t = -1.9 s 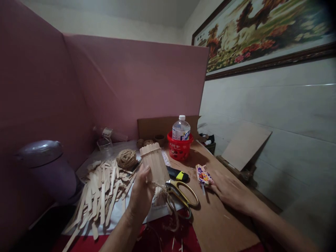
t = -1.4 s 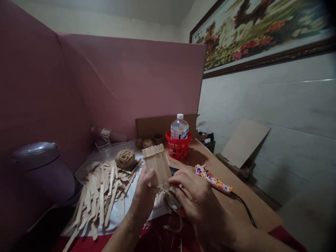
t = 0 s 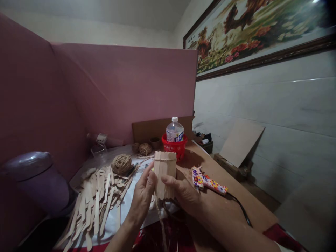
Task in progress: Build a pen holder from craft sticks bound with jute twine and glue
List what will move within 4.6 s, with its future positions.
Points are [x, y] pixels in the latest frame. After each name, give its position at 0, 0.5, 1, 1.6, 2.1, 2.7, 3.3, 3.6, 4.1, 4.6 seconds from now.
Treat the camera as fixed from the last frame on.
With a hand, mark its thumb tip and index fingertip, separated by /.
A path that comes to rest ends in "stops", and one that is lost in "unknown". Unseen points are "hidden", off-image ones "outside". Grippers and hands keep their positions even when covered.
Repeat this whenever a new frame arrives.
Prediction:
craft stick pen holder: [165, 174] [171, 171] [178, 167] [177, 169] [177, 168] [172, 171] [175, 169] [176, 168] [176, 169] [180, 165]
braided jute twine strand: [162, 223] [156, 195] [165, 186] hidden hidden hidden [164, 187] [166, 190] [166, 202] [170, 211]
left hand: [153, 170]/[156, 162] [162, 184]/[165, 184] [163, 184]/[166, 185] [161, 184]/[164, 188] [163, 185]/[168, 182] [160, 188]/[167, 191] [161, 194]/[169, 197] [161, 189]/[167, 194] [163, 187]/[170, 190] [159, 185]/[164, 189]

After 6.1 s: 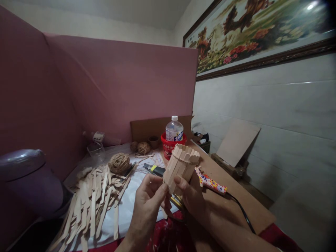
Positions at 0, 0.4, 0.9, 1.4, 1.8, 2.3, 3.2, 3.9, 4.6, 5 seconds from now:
braided jute twine strand: [166, 202] [165, 202] [156, 221] [164, 202] hidden hidden [163, 194] hidden hidden hidden
left hand: [168, 182]/[165, 185] [167, 181]/[164, 185] [167, 182]/[163, 186] [167, 182]/[160, 186] [171, 184]/[163, 186] [171, 185]/[163, 187] [166, 187]/[169, 186] [160, 185]/[163, 187] [165, 187]/[168, 193] [155, 182]/[158, 185]
right hand: [175, 177]/[174, 172] [175, 178]/[173, 172] [175, 177]/[172, 173] [176, 176]/[173, 172] [175, 176]/[171, 173] [174, 176]/[165, 181] [175, 175]/[175, 163] [177, 173]/[178, 160] [173, 177]/[175, 163] [177, 176]/[179, 160]

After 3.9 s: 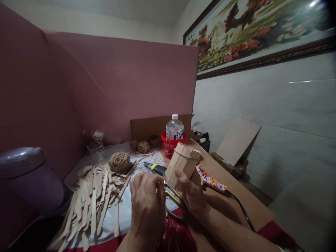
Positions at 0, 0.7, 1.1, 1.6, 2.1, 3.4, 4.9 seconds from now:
craft stick pen holder: [182, 167] [179, 168] [182, 169] [180, 168] [178, 167] [157, 176] [155, 174]
floral hot glue gun: [209, 181] [209, 181] [209, 181] [209, 181] [209, 181] [209, 181] [198, 211]
braided jute twine strand: hidden hidden hidden hidden [159, 214] [166, 225] [177, 220]
left hand: [160, 183]/[163, 185] [165, 185]/[169, 191] [155, 180]/[159, 183] [166, 186]/[170, 188] [151, 177]/[149, 181] [152, 169]/[158, 164] [153, 178]/[153, 161]
right hand: [177, 171]/[178, 158] [173, 175]/[175, 161] [177, 174]/[179, 158] [175, 174]/[176, 160] [177, 163]/[173, 157] [197, 168]/[190, 160] [198, 227]/[188, 228]

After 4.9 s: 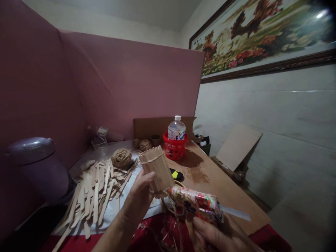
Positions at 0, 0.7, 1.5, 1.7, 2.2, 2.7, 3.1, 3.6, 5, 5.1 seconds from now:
floral hot glue gun: [197, 203] [196, 202] [196, 202] [197, 201] [199, 199] [199, 191] [198, 185] [202, 188] [201, 175] [201, 174]
braided jute twine strand: [175, 213] [176, 216] [178, 217] [178, 217] [179, 217] [180, 217] [184, 221] [182, 220] stops
left hand: [154, 173]/[156, 158] [155, 172]/[156, 158] [155, 172]/[157, 157] [155, 172]/[158, 158] [155, 172]/[156, 159] [155, 172]/[157, 168] [156, 171]/[154, 170] [155, 172]/[155, 169] [156, 173]/[152, 172] [156, 172]/[154, 172]
right hand: [196, 218]/[186, 220] [195, 220]/[185, 218] [196, 230]/[187, 218] unknown

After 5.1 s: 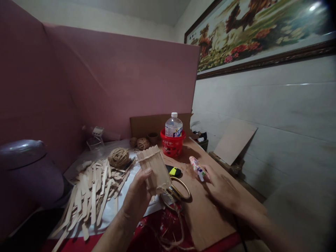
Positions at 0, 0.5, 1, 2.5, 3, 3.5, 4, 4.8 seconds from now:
braided jute twine strand: [180, 217] [177, 216] [176, 212] [174, 212] [176, 212] [175, 211] [171, 211] [170, 212]
left hand: [153, 170]/[151, 170] [153, 170]/[152, 168] [155, 170]/[158, 166] [157, 171]/[153, 160] [160, 171]/[157, 162] [157, 171]/[154, 164] [158, 172]/[155, 161] [153, 172]/[151, 162]
right hand: [202, 177]/[197, 172] [195, 174]/[189, 170] [172, 189]/[167, 192] [172, 187]/[165, 188] [172, 190]/[165, 193] [173, 195]/[163, 188] [174, 191]/[166, 200] [174, 197]/[166, 200]

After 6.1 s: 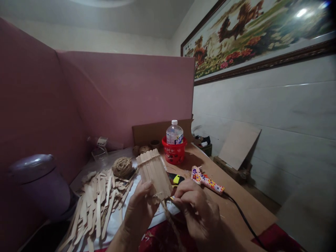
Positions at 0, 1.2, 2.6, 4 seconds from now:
braided jute twine strand: [173, 223] [177, 217] [176, 222] [176, 224]
left hand: [153, 183]/[150, 182] [151, 182]/[153, 169] [158, 184]/[156, 180] [156, 184]/[153, 179]
right hand: [181, 201]/[177, 207] [185, 186]/[180, 189] [173, 200]/[164, 199] [173, 202]/[164, 194]

